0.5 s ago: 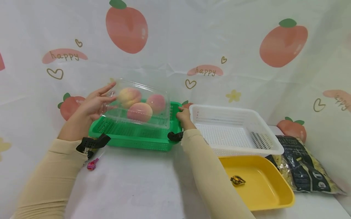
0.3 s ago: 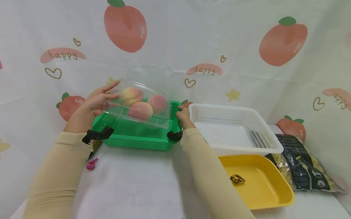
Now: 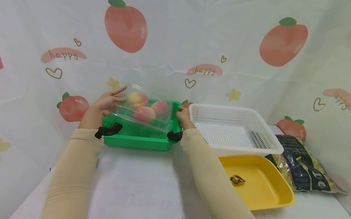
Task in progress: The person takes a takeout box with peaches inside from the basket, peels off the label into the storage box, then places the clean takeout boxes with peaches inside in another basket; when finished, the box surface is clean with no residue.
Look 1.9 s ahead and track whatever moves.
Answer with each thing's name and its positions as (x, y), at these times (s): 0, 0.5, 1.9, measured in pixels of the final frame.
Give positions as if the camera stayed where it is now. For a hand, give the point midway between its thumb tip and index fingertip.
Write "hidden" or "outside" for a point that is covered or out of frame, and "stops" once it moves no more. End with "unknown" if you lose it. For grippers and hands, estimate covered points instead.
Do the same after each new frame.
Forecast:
clear plastic takeout box with peaches: (145, 108) (150, 115) (152, 121)
left hand: (124, 92) (130, 101) (129, 110)

